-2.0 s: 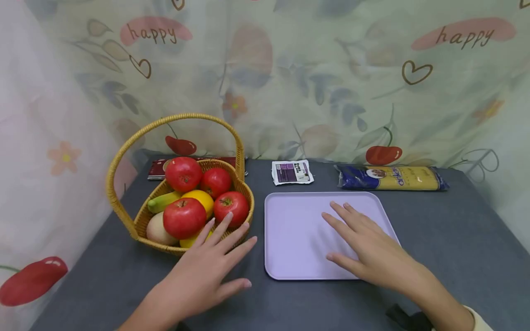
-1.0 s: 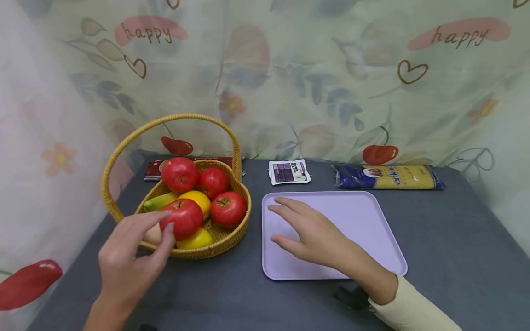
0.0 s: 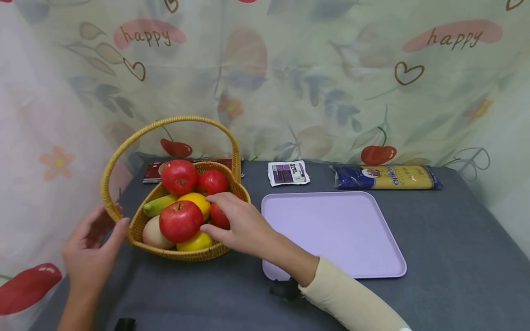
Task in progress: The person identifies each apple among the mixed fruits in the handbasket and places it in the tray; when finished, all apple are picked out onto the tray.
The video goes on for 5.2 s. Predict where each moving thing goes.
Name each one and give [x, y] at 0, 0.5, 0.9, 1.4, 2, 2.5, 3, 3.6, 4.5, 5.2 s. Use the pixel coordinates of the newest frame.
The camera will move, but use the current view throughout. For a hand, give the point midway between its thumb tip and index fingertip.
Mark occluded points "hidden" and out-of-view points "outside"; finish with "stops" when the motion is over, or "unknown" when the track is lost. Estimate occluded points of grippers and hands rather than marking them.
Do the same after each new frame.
red apple: [181, 222] [181, 221] [181, 219] [186, 220] [197, 214] [212, 208] [235, 195] [265, 182] [276, 198] [279, 198]
left hand: [127, 209] [138, 220] stops
right hand: [205, 214] [186, 217] [183, 214] [188, 214] [196, 209] [212, 204] [236, 192] [266, 177] [274, 197] [274, 188]

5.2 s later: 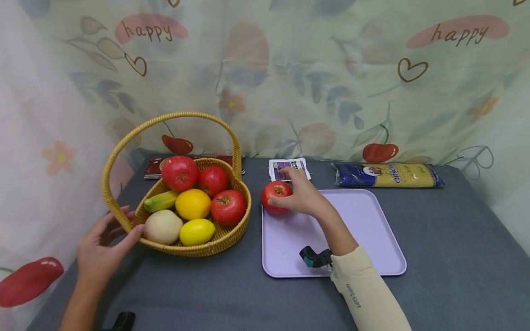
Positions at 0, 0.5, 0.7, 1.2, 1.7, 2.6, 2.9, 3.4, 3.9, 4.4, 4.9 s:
red apple: [229, 208] [229, 208] [224, 205] [221, 207] [220, 204] [228, 198] [233, 194] [245, 189] [253, 190] [257, 192] [268, 184]
right hand: [274, 185] [232, 198] [225, 205] [222, 208] [217, 205] [224, 198] [230, 193] [242, 187] [250, 188] [256, 189] [267, 182]

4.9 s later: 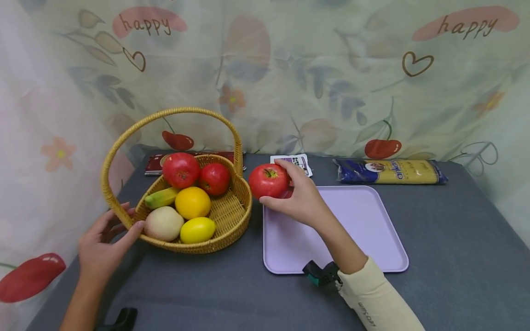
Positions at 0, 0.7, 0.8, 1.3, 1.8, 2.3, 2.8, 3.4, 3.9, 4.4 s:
red apple: [269, 182] [294, 173] [297, 172] [313, 173] [314, 186] [311, 191] stops
right hand: [268, 179] [292, 169] [296, 168] [310, 170] [311, 182] [309, 187] [307, 188] [296, 176] [255, 186] [220, 193]

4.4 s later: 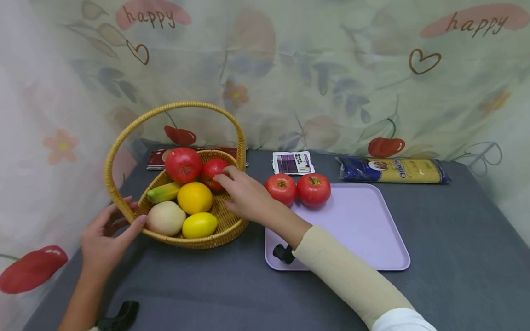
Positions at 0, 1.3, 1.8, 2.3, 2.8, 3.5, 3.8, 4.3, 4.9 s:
red apple: [216, 174] [215, 174] [219, 178] [221, 185] [218, 180] [211, 194] [209, 202] [222, 203] [247, 200]
right hand: [222, 189] [214, 176] [217, 180] [220, 188] [217, 184] [211, 192] [212, 196] [225, 198] [250, 195]

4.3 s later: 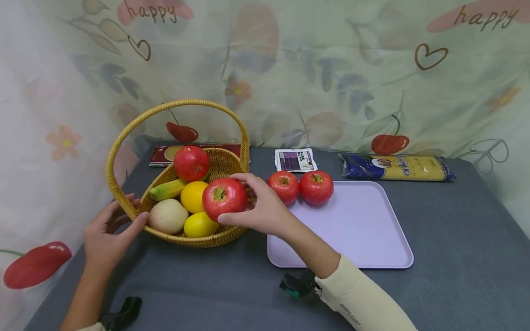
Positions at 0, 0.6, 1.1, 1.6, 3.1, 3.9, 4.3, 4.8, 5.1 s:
red apple: [224, 200] [249, 198] [272, 194] [296, 187] [342, 166] [353, 181] [352, 186] stops
right hand: [228, 195] [252, 193] [274, 190] [296, 182] [344, 160] [352, 172] [351, 177] stops

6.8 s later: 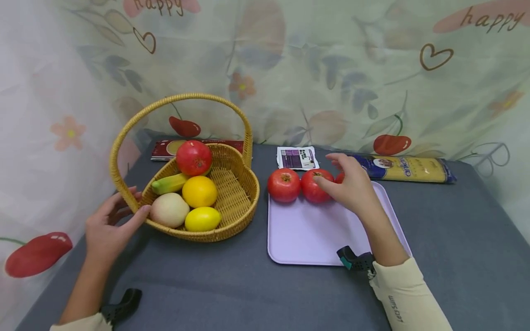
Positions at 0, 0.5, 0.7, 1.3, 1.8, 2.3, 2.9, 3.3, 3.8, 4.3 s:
red apple: [194, 158] [194, 158] [194, 158] [193, 159] [205, 161] [211, 164] [210, 162] [211, 163] [219, 172] [230, 185]
right hand: [319, 168] [238, 173] [211, 167] [191, 159] [201, 158] [207, 162] [208, 164] [210, 165] [217, 174] [229, 188]

